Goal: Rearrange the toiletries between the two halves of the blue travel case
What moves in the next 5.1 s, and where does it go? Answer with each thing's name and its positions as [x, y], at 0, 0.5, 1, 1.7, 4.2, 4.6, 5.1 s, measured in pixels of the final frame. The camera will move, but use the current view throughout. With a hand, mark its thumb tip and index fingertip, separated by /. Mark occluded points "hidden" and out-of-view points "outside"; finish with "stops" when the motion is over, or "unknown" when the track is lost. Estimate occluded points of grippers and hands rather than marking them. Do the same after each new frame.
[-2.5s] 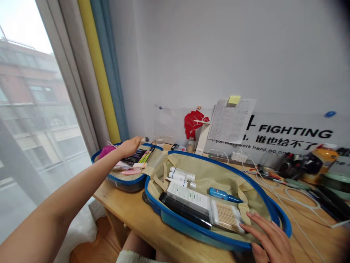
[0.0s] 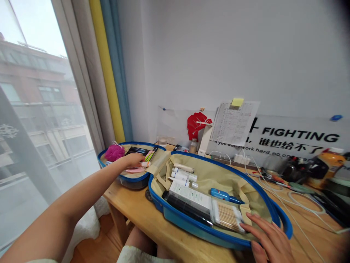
small white tube: [145, 164] [185, 158] [188, 165] [183, 168] [181, 172] stops
toothpaste tube: [126, 163] [126, 163] [126, 163] [126, 163] [129, 163] [131, 151] [211, 160]
left hand: [140, 164]/[143, 163] [180, 160]/[182, 155] [185, 166]/[184, 161] [184, 166]/[183, 163] [131, 164]/[131, 162] [132, 151]/[134, 150] [204, 160]/[209, 159]

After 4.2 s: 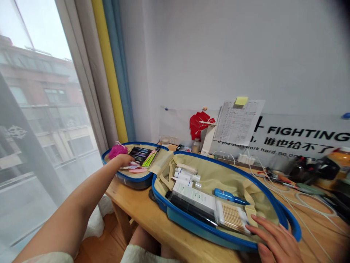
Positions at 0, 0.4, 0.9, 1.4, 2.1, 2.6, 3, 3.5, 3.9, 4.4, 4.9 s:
toothpaste tube: [133, 163] [135, 151] [216, 160] [230, 190] [224, 188] stops
slim green and pink package: [148, 158] [148, 158] [148, 158] [148, 158] [148, 158] [148, 158] [149, 159] [149, 151] [191, 183] [190, 188] [192, 190]
left hand: [134, 164]/[134, 162] [135, 151]/[138, 150] [208, 161]/[213, 159] [221, 186]/[227, 190] [202, 159]/[204, 163] [147, 156]/[145, 154] [149, 160]/[147, 158] [154, 152]/[151, 149] [183, 181]/[187, 178] [183, 186]/[186, 183] [172, 156]/[174, 154]

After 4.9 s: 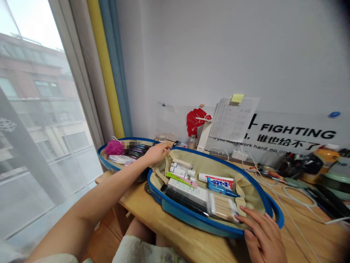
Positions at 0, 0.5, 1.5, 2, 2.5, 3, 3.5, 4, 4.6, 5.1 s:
slim green and pink package: [149, 152] [149, 151] [152, 146] [187, 187] [186, 187] [184, 186] [182, 185] stops
slim green and pink package: [149, 154] [149, 154] [149, 154] [149, 154] [149, 154] [149, 154] [149, 154] [150, 152] [184, 171] [184, 189]
left hand: [168, 151]/[170, 149] [148, 158]/[146, 156] [154, 150]/[152, 149] [180, 187]/[182, 181] [179, 187]/[180, 181] [178, 186]/[179, 180] [151, 151]/[149, 148] [148, 156]/[147, 153] [173, 173]/[174, 168] [171, 190]/[175, 184]

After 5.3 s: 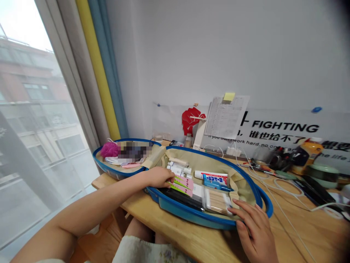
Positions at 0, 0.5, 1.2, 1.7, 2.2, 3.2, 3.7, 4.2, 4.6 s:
left hand: [169, 188]/[171, 182] [169, 187]/[170, 183] [170, 186]/[171, 180] [138, 148]/[138, 150] [136, 164]/[138, 163] [139, 165]/[137, 164] [138, 156]/[137, 153] unknown

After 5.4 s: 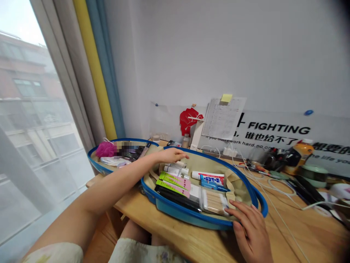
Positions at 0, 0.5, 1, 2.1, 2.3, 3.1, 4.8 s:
small cosmetic stick: [181, 154] [198, 173] [199, 181] [195, 182] stops
pink round sponge in clear wrapper: [124, 164] [124, 164] [124, 164] [124, 164] [124, 164] [124, 164] [138, 145]
left hand: [184, 156]/[186, 158] [201, 177]/[201, 174] [198, 184]/[200, 183] [198, 169]/[196, 170] [197, 168]/[200, 167] [194, 181]/[200, 182] [134, 146]/[137, 147]

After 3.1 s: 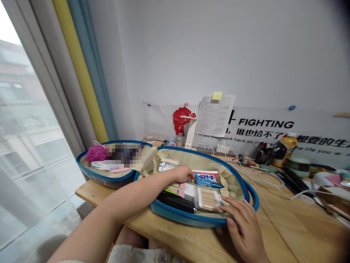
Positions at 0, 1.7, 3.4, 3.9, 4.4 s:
pink round sponge in clear wrapper: [120, 169] [128, 147] [165, 187] stops
white soft packet: [104, 165] [104, 165] [104, 165] [109, 166] [107, 153]
left hand: [189, 179]/[195, 180] [125, 148]/[128, 149] [151, 162]/[159, 155] [102, 171]/[111, 162] [103, 150]/[104, 152]

